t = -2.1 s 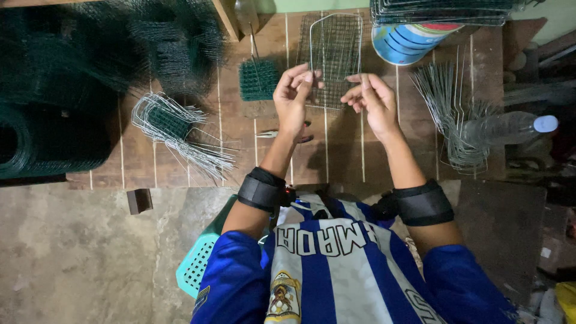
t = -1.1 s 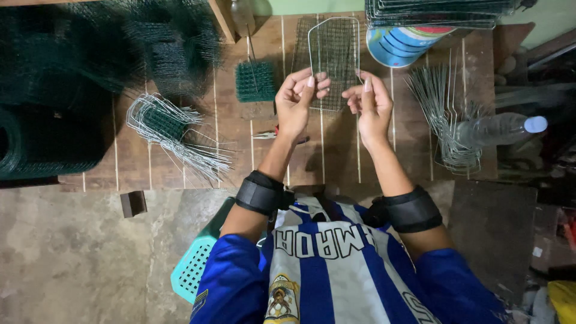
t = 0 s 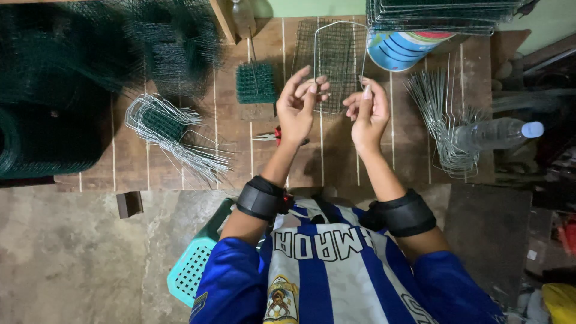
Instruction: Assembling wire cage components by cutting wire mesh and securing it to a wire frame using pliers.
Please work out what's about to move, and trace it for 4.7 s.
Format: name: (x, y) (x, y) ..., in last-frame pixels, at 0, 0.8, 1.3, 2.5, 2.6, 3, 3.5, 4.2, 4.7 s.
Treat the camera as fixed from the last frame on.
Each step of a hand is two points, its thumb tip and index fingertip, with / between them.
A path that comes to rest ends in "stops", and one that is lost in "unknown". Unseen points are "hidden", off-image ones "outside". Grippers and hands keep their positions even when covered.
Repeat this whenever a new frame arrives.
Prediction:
bent silver wire frame with mesh piece: (340, 60) (334, 64) (340, 65) (345, 68) (346, 69) (350, 73) stops
left hand: (314, 86)/(309, 68) (307, 99)/(309, 72) (310, 94)/(297, 68) (316, 97)/(303, 74) (318, 97)/(305, 75) (317, 97)/(304, 70) (317, 95)/(315, 90) (312, 95)/(313, 87) (319, 97)/(320, 95)
right hand: (367, 91)/(363, 80) (356, 103)/(355, 87) (366, 90)/(358, 93) (360, 90)/(359, 98) (360, 90)/(360, 97) (365, 87)/(362, 89) (362, 89)/(360, 92) (362, 90)/(359, 94) (359, 93)/(358, 94)

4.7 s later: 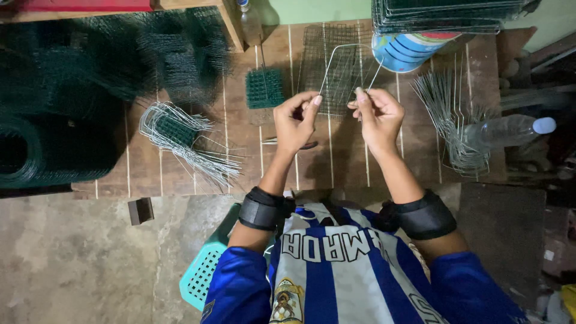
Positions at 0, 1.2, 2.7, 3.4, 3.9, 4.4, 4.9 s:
bent silver wire frame with mesh piece: (347, 77) (341, 87) (344, 94) (333, 82) (324, 75) (319, 72) (317, 75)
left hand: (318, 98)/(319, 96) (316, 91)/(311, 78) (320, 95)/(320, 89) (356, 111)/(350, 98) (351, 93)/(353, 89) (346, 90)/(347, 89) (342, 92)/(343, 90)
right hand: (358, 93)/(357, 94) (354, 101)/(353, 103) (362, 102)/(358, 105) (381, 80)/(378, 84) (368, 81)/(366, 85) (373, 83)/(362, 80) (365, 82)/(355, 82)

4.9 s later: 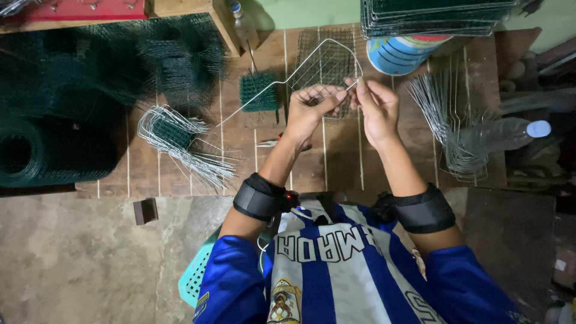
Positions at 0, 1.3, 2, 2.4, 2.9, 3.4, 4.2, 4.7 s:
bent silver wire frame with mesh piece: (313, 78) (316, 85) (320, 93) (320, 94) (321, 107) (319, 116) (315, 126) (316, 127)
left hand: (338, 95)/(339, 93) (342, 99)/(344, 93) (350, 103)/(349, 101) (351, 103)/(350, 100) (348, 122)/(350, 117) (340, 115)/(347, 108) (330, 107)/(336, 115) (334, 109)/(339, 118)
right hand: (361, 85)/(352, 84) (365, 92)/(356, 95) (363, 90)/(361, 93) (362, 89)/(361, 95) (374, 75)/(363, 70) (351, 93)/(349, 89) (353, 114)/(348, 104) (358, 108)/(353, 110)

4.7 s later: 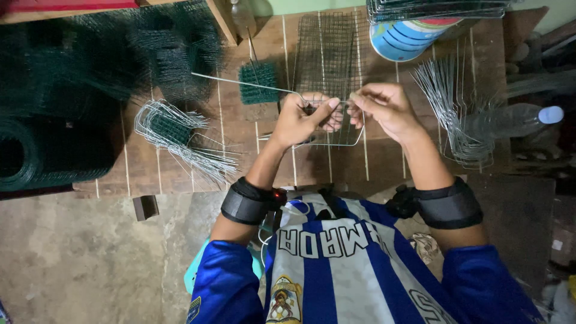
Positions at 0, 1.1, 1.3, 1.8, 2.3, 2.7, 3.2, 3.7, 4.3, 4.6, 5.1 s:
bent silver wire frame with mesh piece: (315, 120) (315, 122) (314, 121) (316, 121) (331, 97) (298, 114) (226, 144) (212, 152) (203, 132) (200, 128) (200, 124)
red-handled needle-nose pliers: (271, 137) (271, 137) (271, 137) (271, 137) (271, 137) (271, 137) (271, 137) (242, 187) (106, 277) (105, 267) (109, 251)
left hand: (333, 102)/(339, 110) (331, 105)/(336, 112) (331, 105)/(335, 112) (329, 105)/(336, 111) (311, 113)/(311, 92) (301, 141)/(304, 111) (254, 167)/(228, 136) (247, 176)/(208, 145) (237, 148)/(198, 124) (237, 145)/(194, 122) (236, 141)/(191, 124)
right hand: (358, 99)/(353, 102) (349, 104)/(347, 106) (349, 103)/(346, 106) (349, 108)/(346, 106) (365, 84)/(363, 83) (334, 86)/(328, 90) (309, 156)/(300, 143) (307, 147)/(301, 134) (280, 149)/(282, 138) (275, 143)/(279, 136) (267, 140)/(274, 131)

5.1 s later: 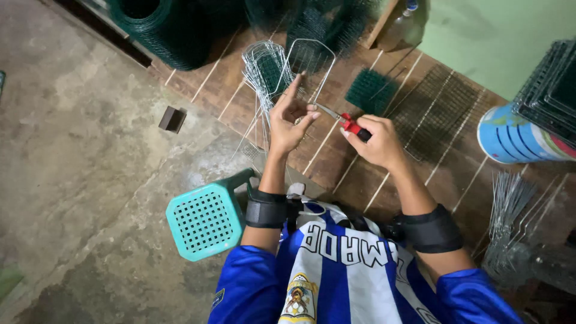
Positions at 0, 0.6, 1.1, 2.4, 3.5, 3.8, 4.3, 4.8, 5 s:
bent silver wire frame with mesh piece: (303, 79) (293, 72) (286, 58) (281, 58) (285, 23) (273, 15) (275, 18) (278, 31) (268, 27)
red-handled needle-nose pliers: (347, 123) (325, 114) (287, 82) (254, 55) (259, 26) (256, 11) (252, 3) outside (246, 3)
left hand: (317, 114)/(297, 74) (310, 109)/(287, 67) (297, 92)/(290, 49) (269, 111)/(280, 44) (288, 80)/(286, 13) (288, 64)/(275, 5) (282, 55)/(274, 13) (281, 62)/(281, 35) (276, 62)/(267, 25)
right hand: (344, 133)/(354, 130) (334, 130)/(343, 121) (317, 113)/(331, 111) (313, 97)/(320, 89) (304, 90)/(328, 84) (304, 91)/(326, 85) (307, 90)/(322, 90) (299, 96)/(311, 99) (302, 99)/(310, 100)

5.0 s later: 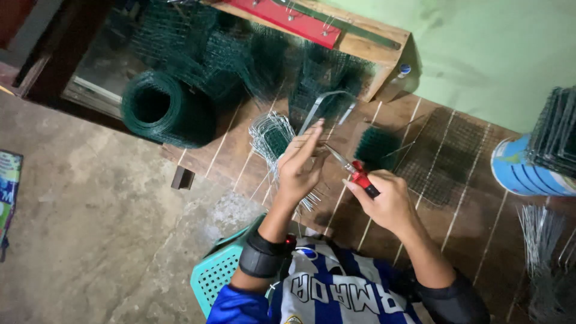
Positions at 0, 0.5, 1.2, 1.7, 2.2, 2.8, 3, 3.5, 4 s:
bent silver wire frame with mesh piece: (319, 126) (317, 140) (293, 140) (296, 143) (296, 141) (296, 141) (296, 147) (299, 142) (302, 145)
red-handled needle-nose pliers: (356, 173) (393, 116) (357, 151) (354, 165) (352, 166) (353, 166) (354, 167) (359, 171) (362, 171)
left hand: (326, 153)/(321, 128) (324, 175)/(320, 136) (306, 156)/(299, 130) (308, 153)/(299, 128) (310, 154)/(301, 129) (309, 155)/(302, 130) (309, 160)/(309, 135) (307, 162)/(300, 133) (309, 170)/(305, 137)
right hand: (351, 184)/(359, 182) (363, 137)/(374, 144) (350, 164)/(354, 161) (341, 176)/(354, 173) (341, 178)/(353, 175) (342, 178)/(353, 176) (345, 180)/(355, 180) (356, 186)/(361, 183) (351, 189)/(366, 179)

